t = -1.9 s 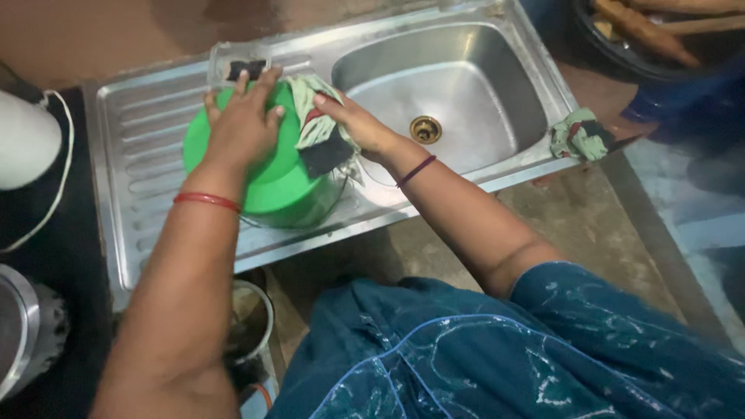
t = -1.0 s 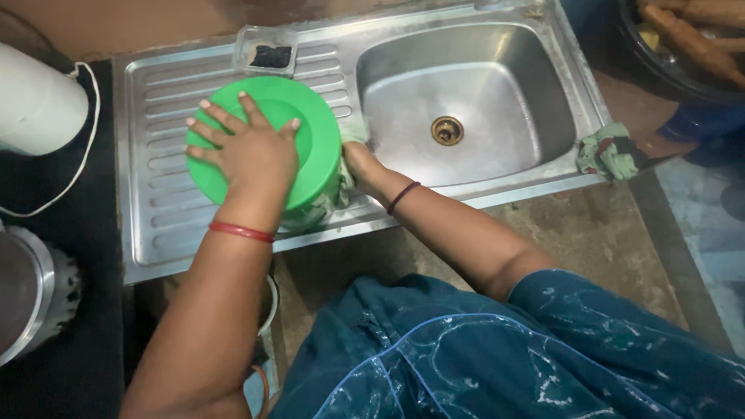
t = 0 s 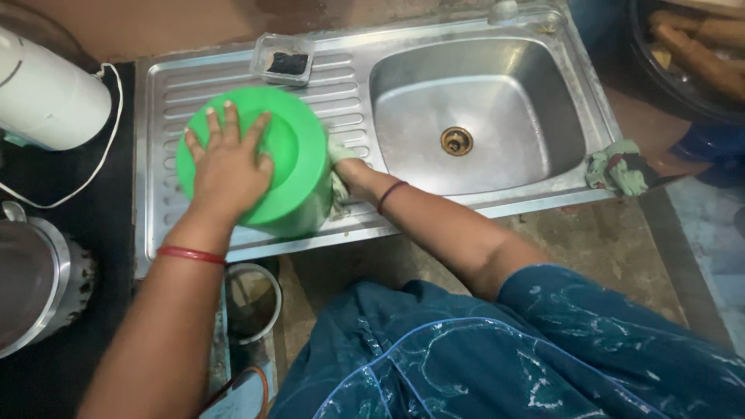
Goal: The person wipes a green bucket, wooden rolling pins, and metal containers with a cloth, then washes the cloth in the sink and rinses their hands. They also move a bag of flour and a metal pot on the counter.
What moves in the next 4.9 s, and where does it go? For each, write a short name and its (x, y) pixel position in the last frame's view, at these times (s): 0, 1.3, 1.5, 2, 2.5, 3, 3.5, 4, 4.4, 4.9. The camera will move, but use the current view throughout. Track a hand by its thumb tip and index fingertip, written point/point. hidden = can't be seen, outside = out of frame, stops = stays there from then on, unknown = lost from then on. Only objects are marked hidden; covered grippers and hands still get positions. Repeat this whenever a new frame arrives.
green lidded bucket: (256, 161) (257, 165) (245, 166) (334, 134) outside outside outside outside outside outside
pale green cloth: (339, 169) (336, 164) (339, 179) (439, 181) outside outside outside outside outside outside
left hand: (268, 156)/(265, 110) (232, 168)/(177, 113) (202, 151)/(203, 139) (292, 123)/(297, 88) outside/(737, 143) outside outside outside outside outside
right hand: (320, 149)/(307, 165) (321, 156)/(318, 167) (335, 169)/(309, 193) (438, 163)/(395, 170) outside outside outside outside outside outside

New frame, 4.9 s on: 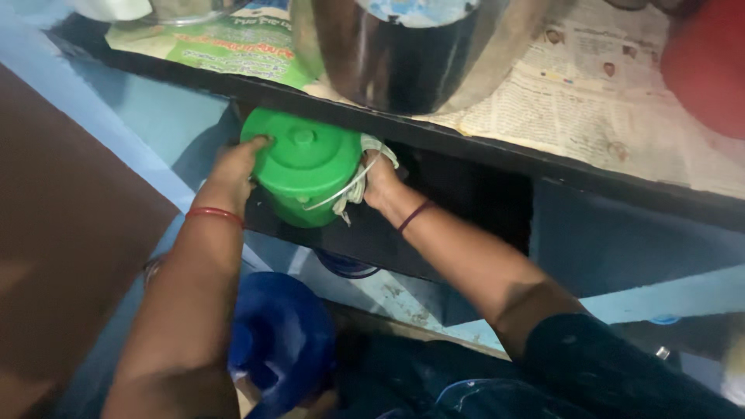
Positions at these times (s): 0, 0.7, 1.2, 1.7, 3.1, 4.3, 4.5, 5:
pale green cloth: (363, 172) (411, 220) (352, 347) outside outside (422, 393) (407, 415) outside
pale flat wooden stick: (130, 409) (130, 409) (130, 409) (130, 409) outside outside (101, 400) outside
left hand: (269, 138)/(261, 137) (187, 279)/(188, 256) outside outside unknown
right hand: (359, 147)/(340, 143) (403, 201)/(402, 203) (328, 365)/(327, 359) outside outside (438, 403)/(423, 367) outside/(404, 379) outside

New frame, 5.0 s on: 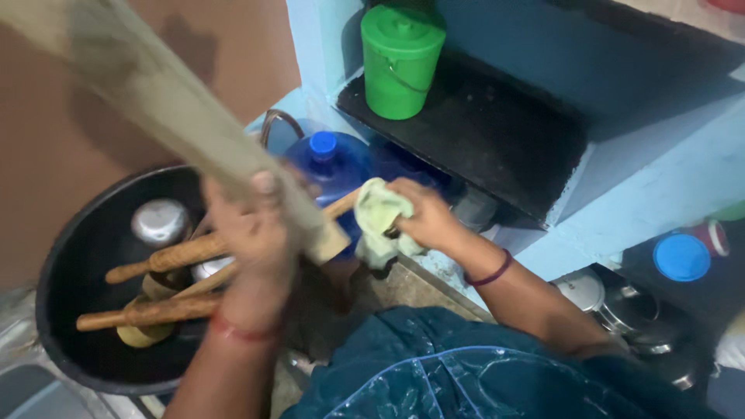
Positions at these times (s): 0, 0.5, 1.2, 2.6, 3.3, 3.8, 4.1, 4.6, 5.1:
pale green cloth: (381, 221) (359, 203) (440, 121) (533, 102) (501, 78) (376, 101) (332, 141) (286, 153) (314, 192)
pale flat wooden stick: (192, 122) (387, 161) (309, 253) (517, 87) hidden hidden hidden hidden (517, 86)
light brown rolling pin: (186, 253) (186, 253) (186, 253) (186, 253) (186, 253) (186, 253) (212, 243) (213, 217) (251, 194)
left hand: (271, 179)/(252, 144) (326, 298)/(303, 294) (227, 333)/(226, 293) (315, 144)/(308, 127) (173, 209)/(157, 194) (162, 269)/(157, 248) (196, 251)/(199, 235) (210, 225)/(213, 201) (273, 198)/(276, 181)
right hand: (396, 215)/(388, 185) (365, 177)/(356, 172) (442, 128)/(450, 87) (524, 90)/(528, 102) (506, 80)/(509, 71) (390, 96)/(382, 71) (334, 132)/(331, 115) (294, 170)/(290, 130) (308, 219)/(280, 200)

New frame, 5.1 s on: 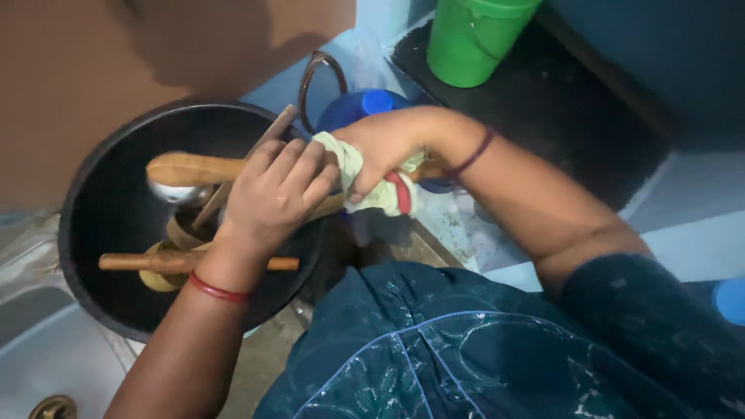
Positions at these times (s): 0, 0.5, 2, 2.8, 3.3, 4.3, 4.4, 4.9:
pale green cloth: (367, 175) (410, 146) (447, 112) (575, 99) (642, 103) (502, 28) (466, 52) (384, 122)
light brown rolling pin: (297, 170) (363, 164) (409, 75) (511, 35) (609, 59) hidden hidden hidden
dark reddish rolling pin: (186, 263) (186, 263) (186, 263) (186, 263) (186, 263) (186, 263) (186, 263) (211, 255)
left hand: (321, 177)/(329, 160) (358, 183)/(350, 146) (391, 11)/(398, 38) (394, 33)/(412, 33) (349, 76)/(365, 76) (164, 169)/(154, 162) (178, 182)/(163, 176) (149, 241)/(97, 269)
right hand: (355, 207)/(325, 177) (423, 158)/(402, 132) (453, 133)/(455, 94) (557, 127)/(584, 82) (648, 79)/(662, 74) (493, 42)/(512, 8) (456, 62)/(467, 26) (372, 130)/(374, 94)

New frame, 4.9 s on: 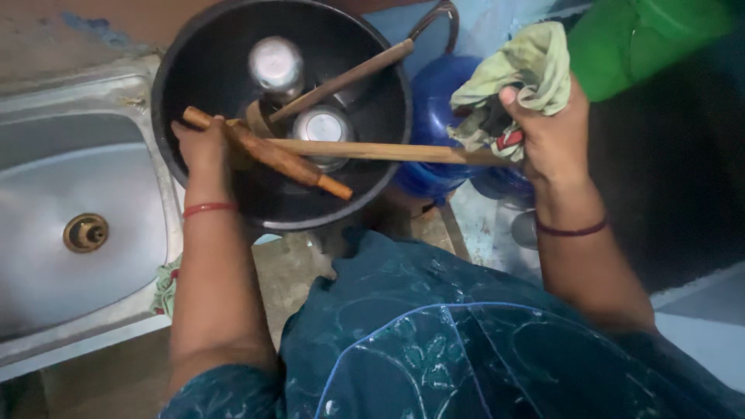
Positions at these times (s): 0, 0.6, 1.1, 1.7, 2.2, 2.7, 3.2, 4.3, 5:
pale green cloth: (514, 87) (352, 107) (406, 80) (512, 144) (564, 123) (679, 101) (643, 138) outside (722, 96)
dark reddish rolling pin: (268, 154) (269, 87) (443, 109) (486, 74) (560, 33) (645, 142) (640, 114) outside hidden
left hand: (220, 115)/(167, 120) (203, 27)/(229, 34) (287, 10)/(334, 60) outside (540, 101)/(509, 43) (536, 188)/(577, 133) (579, 132)/(611, 103) (492, 138)/(502, 103) (364, 79)/(366, 54)
right hand: (499, 90)/(519, 54) (357, 191)/(364, 103) (387, 135)/(383, 40) (496, 168)/(520, 130) (557, 129)/(559, 113) (686, 90)/(686, 80) (634, 164)/(653, 126) outside outside

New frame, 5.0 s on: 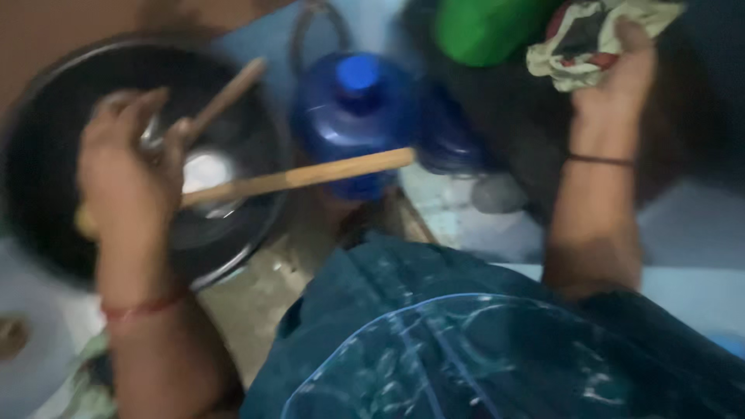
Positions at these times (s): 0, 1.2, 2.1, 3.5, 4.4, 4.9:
pale green cloth: (588, 44) (266, 176) outside (542, 30) (452, 125) (437, 85)
long-handled wooden masher: (256, 185) (192, 144) (342, 69) (383, 96) (459, 65) (346, 52)
left hand: (178, 132)/(162, 107) (147, 189)/(147, 163) (284, 156)/(269, 103) (381, 173)/(367, 104) (457, 155)/(429, 41) (422, 72)/outside
right hand: (627, 17)/outside (274, 203)/(262, 168) (544, 61)/outside (477, 78)/(547, 9) (473, 70)/(492, 21) (399, 109)/(441, 45)

